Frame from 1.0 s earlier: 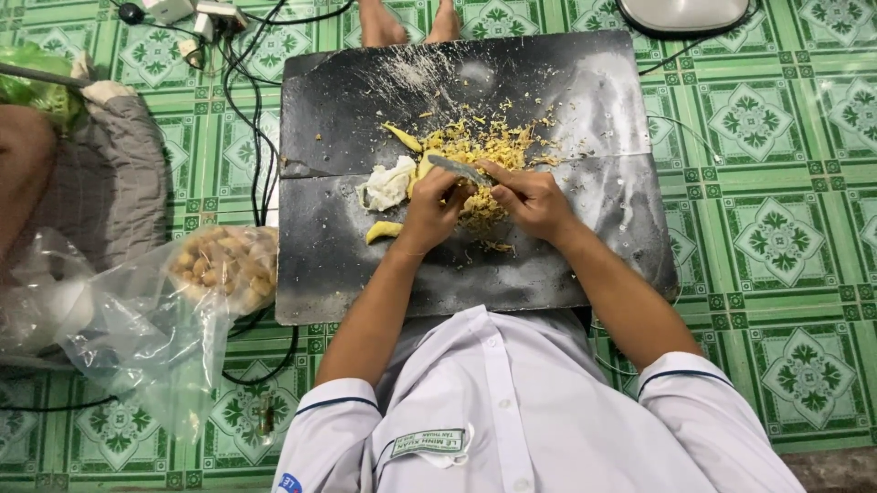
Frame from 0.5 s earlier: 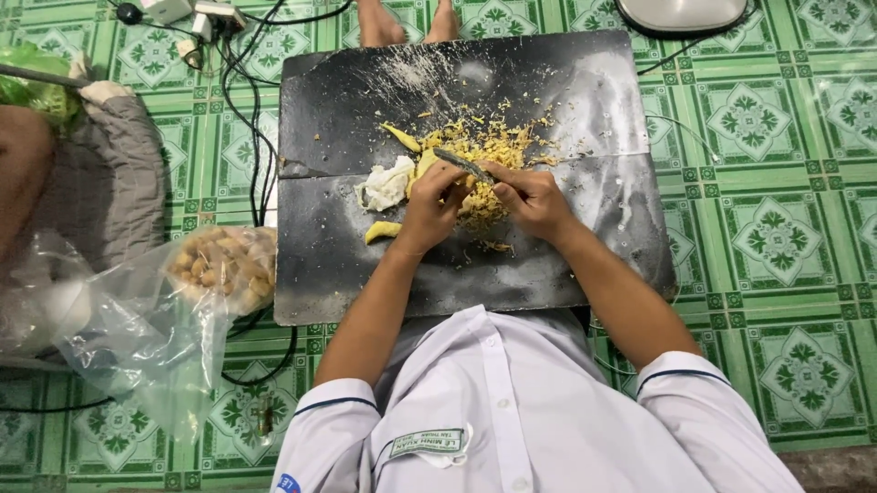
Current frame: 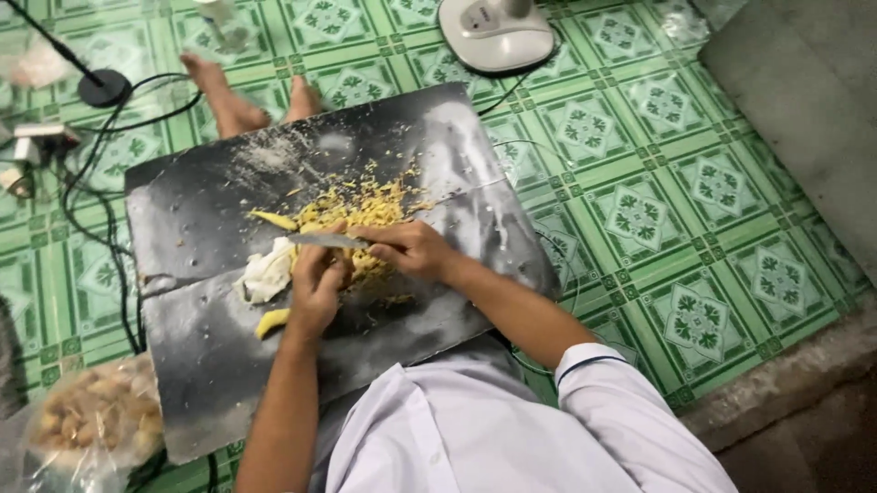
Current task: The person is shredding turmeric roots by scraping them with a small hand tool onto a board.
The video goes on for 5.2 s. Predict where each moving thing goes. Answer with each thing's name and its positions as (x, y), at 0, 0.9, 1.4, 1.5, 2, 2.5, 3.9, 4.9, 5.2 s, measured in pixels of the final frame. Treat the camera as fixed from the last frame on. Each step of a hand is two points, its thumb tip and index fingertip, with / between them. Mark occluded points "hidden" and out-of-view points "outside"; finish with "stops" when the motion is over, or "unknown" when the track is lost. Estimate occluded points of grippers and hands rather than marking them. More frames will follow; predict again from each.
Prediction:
partly peeled turmeric root: (333, 257) (324, 236) (332, 266) (339, 272) (337, 266) (339, 263) (343, 253) stops
left hand: (338, 258)/(340, 223) (334, 247)/(302, 213) (321, 242)/(333, 226) (319, 242)/(335, 227) (321, 240)/(342, 243) (322, 241)/(344, 245) (319, 241)/(338, 239) (329, 245)/(339, 223) (334, 249)/(338, 223)

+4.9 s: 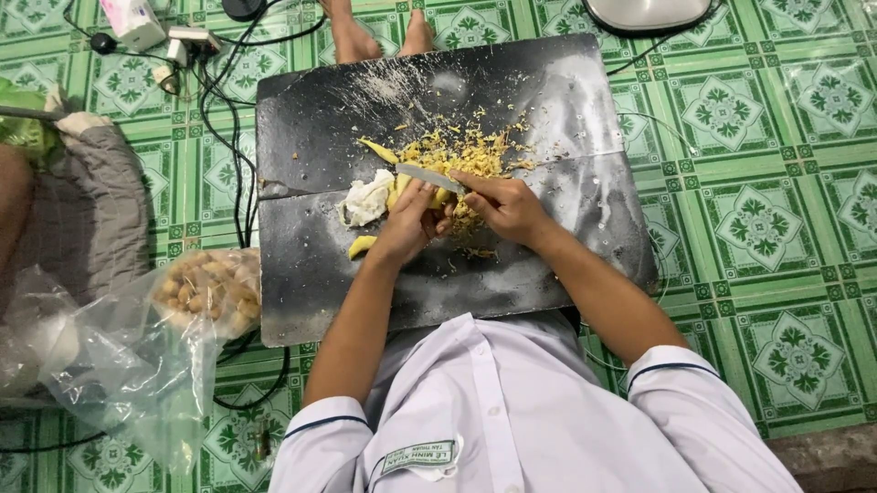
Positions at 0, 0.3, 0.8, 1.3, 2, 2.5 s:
small knife with yellow handle: (447, 183) (446, 177) (450, 185) (451, 188) (433, 167) (442, 185)

